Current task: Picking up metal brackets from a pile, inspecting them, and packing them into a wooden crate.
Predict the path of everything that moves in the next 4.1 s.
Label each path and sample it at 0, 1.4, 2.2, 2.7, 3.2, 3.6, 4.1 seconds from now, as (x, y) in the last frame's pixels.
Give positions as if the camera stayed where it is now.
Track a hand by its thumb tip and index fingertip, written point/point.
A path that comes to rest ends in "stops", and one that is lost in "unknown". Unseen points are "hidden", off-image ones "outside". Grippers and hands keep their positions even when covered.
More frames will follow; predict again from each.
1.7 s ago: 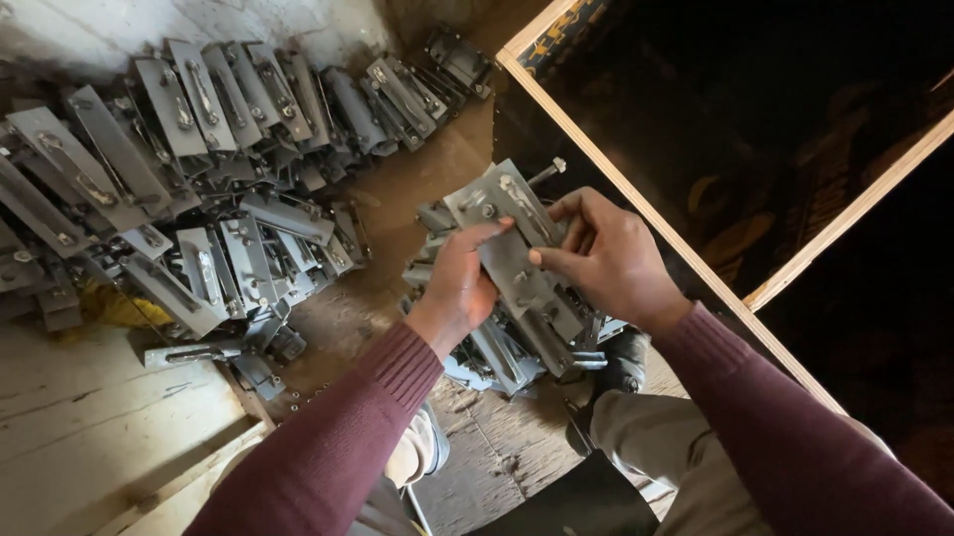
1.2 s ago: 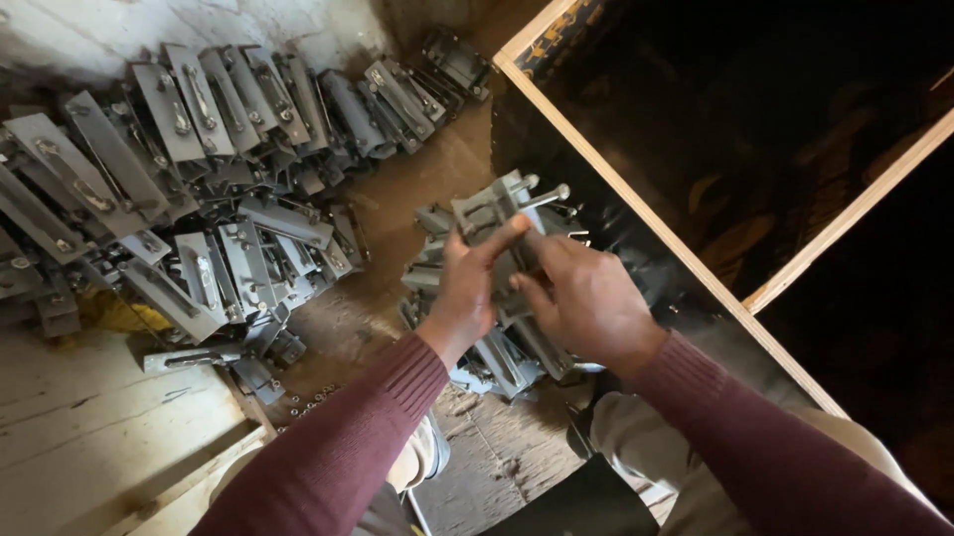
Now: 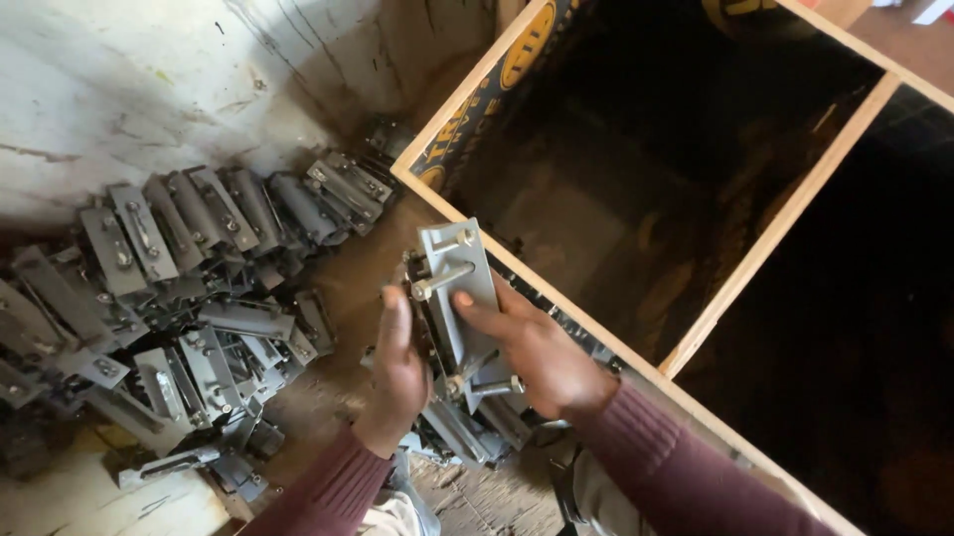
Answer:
pair of grey metal brackets with bolts: (455, 310) (494, 206) (498, 195) (493, 207) (496, 181) hidden hidden
left hand: (409, 313)/(411, 262) (487, 231)/(436, 185) (475, 229)/(439, 186) (473, 228)/(439, 185) (461, 226)/(433, 181) (379, 224)/(375, 207) (378, 358)/(384, 336)
right hand: (485, 338)/(474, 273) (505, 232)/(502, 208) (512, 219)/(516, 206) (511, 238)/(516, 240) (515, 188)/(516, 172) (493, 202)/(490, 182) (461, 341)/(468, 324)

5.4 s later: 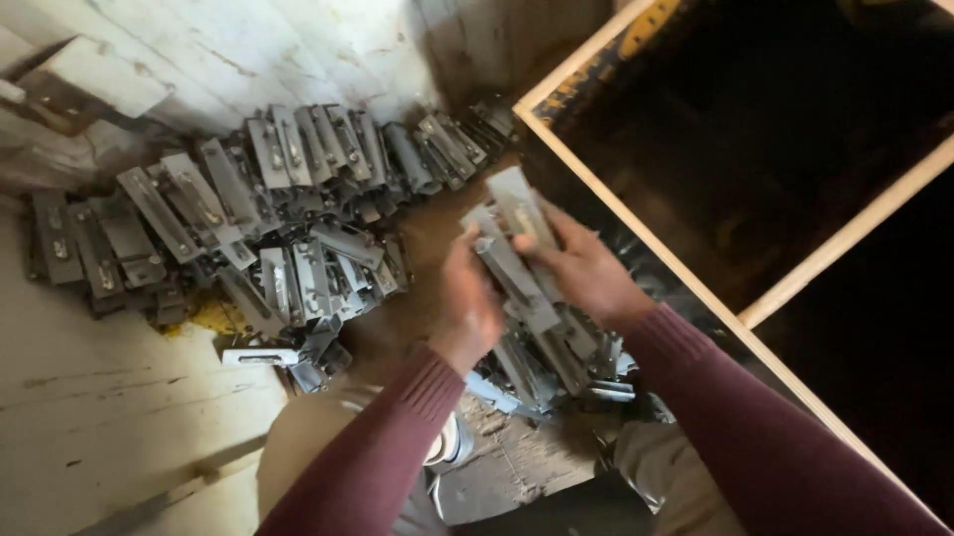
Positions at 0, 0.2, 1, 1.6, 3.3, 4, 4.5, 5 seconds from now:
pair of grey metal brackets with bolts: (514, 250) (525, 230) (517, 221) (594, 227) (608, 178) hidden hidden hidden
left hand: (471, 221)/(511, 224) (507, 193)/(489, 196) (540, 214)/(509, 203) (559, 203)/(579, 166) (543, 109)/(543, 56) (551, 135)/(532, 77) (523, 214)/(488, 185) (580, 244)/(552, 184)
right hand: (503, 226)/(517, 186) (512, 235)/(528, 179) (521, 275)/(523, 204) (578, 222)/(564, 191) (638, 163)/(645, 160) (616, 134)/(629, 148) (625, 140)/(634, 125) (641, 182)/(645, 181)

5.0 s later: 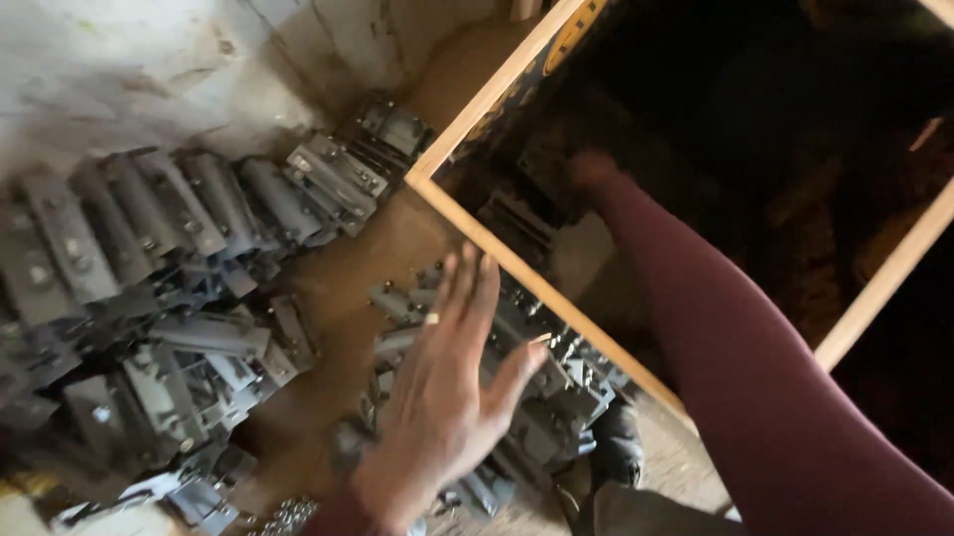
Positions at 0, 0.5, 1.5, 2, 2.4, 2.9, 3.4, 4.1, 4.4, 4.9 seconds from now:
pair of grey metal brackets with bolts: hidden (535, 204) (538, 191) (533, 186) (533, 182) (536, 186) (535, 186) (546, 195) (548, 195) (538, 202)
left hand: (533, 346)/(482, 254) (569, 352)/(480, 257) (564, 350)/(491, 263) (557, 365)/(496, 261) (561, 370)/(501, 265) (565, 363)/(501, 270) (562, 372)/(499, 267) (559, 381)/(502, 269) (563, 392)/(509, 280) (562, 385)/(508, 276)
right hand: (569, 176)/(573, 173) (552, 204)/(564, 211) (563, 198)/(563, 189) (544, 183)/(554, 179) (533, 182)/(532, 151) (547, 186)/(549, 167) (551, 184)/(548, 174) (564, 183)/(559, 169) (589, 198)/(592, 190) (566, 192)/(573, 188)

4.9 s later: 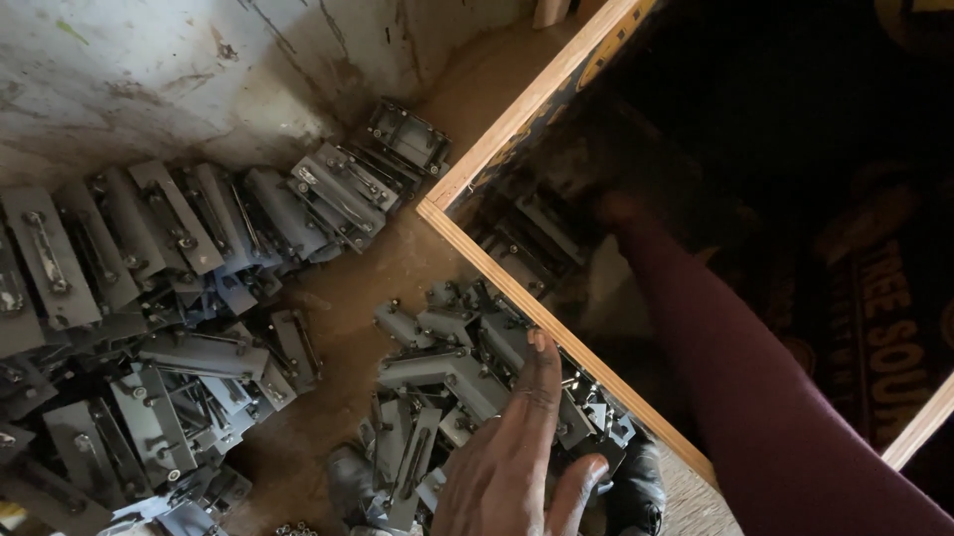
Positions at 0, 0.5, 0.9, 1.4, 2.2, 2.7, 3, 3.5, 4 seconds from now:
grey metal bracket with bolts: hidden hidden hidden hidden (432, 478) (422, 494) (376, 518) outside outside
grey metal bracket with bolts: hidden hidden hidden hidden (511, 414) (511, 414) (511, 414) (506, 404) (487, 413)
left hand: (601, 460)/(541, 330) (603, 451)/(545, 325) (593, 453)/(546, 322) (440, 381)/(390, 302) (473, 490)/(392, 485) (477, 509)/(427, 506) outside/(393, 497) outside (339, 515)/(367, 507)
right hand: (588, 207)/(595, 202) (578, 209)/(578, 192) (572, 167)/(585, 155) (557, 202)/(567, 178) (517, 531)/(526, 471) (514, 519)/(524, 458) (515, 507)/(522, 459) (512, 450)/(518, 411) (529, 406)/(549, 406)

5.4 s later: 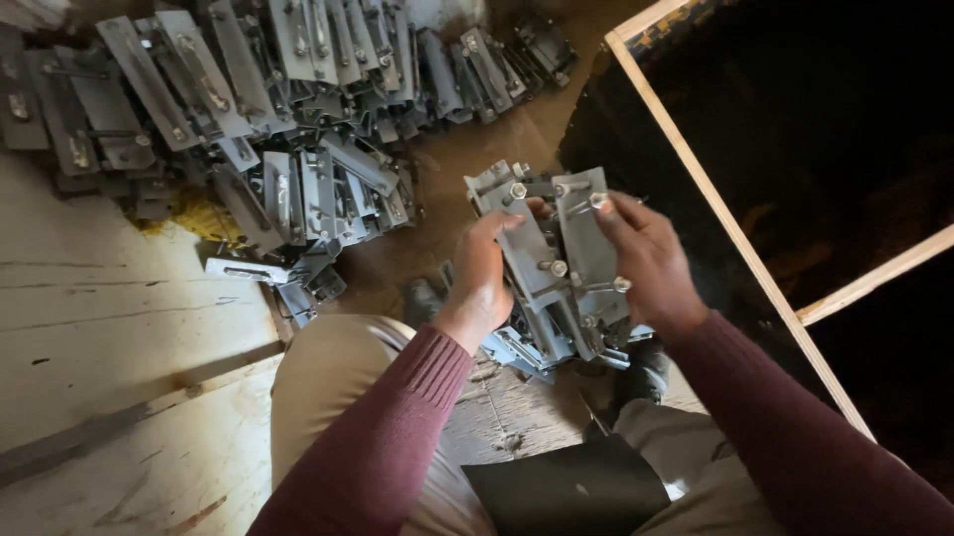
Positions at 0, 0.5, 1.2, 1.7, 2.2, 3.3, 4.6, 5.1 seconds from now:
grey metal bracket with bolts: (516, 238) (539, 252) (556, 244) (638, 160) (738, 94) (676, 131) hidden hidden
grey metal bracket with bolts: (590, 246) (610, 234) (578, 242) (675, 146) (752, 88) (689, 125) hidden hidden
left hand: (518, 215)/(529, 208) (534, 224)/(543, 220) (583, 191)/(583, 201) (631, 114)/(607, 80) (691, 135)/(621, 65) (692, 136)/(614, 55) (573, 267)/(574, 252) (584, 304)/(580, 299)
right hand: (586, 203)/(571, 196) (623, 191)/(579, 176) (584, 201)/(608, 150) (650, 205)/(635, 176) (748, 106)/(743, 97) (703, 154)/(706, 159) (658, 250)/(662, 241) (693, 210)/(687, 207)

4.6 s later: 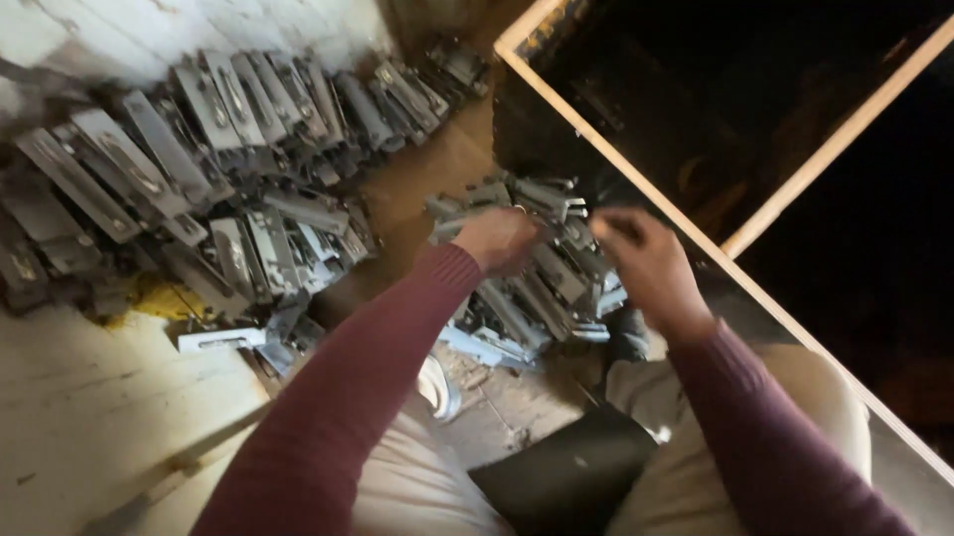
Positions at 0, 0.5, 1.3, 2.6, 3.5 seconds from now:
grey metal bracket with bolts: hidden (545, 261) (532, 234) (498, 210) (493, 207)
grey metal bracket with bolts: hidden hidden (568, 243) (553, 218) (587, 201)
left hand: (532, 255)/(530, 242) (548, 285)/(544, 282) (525, 237)/(506, 233) (519, 189)/(512, 176) (495, 187)/(506, 183)
right hand: (588, 222)/(592, 213) (607, 182)/(606, 180) (610, 190)/(579, 191) (528, 230)/(538, 204) (599, 174)/(576, 170)

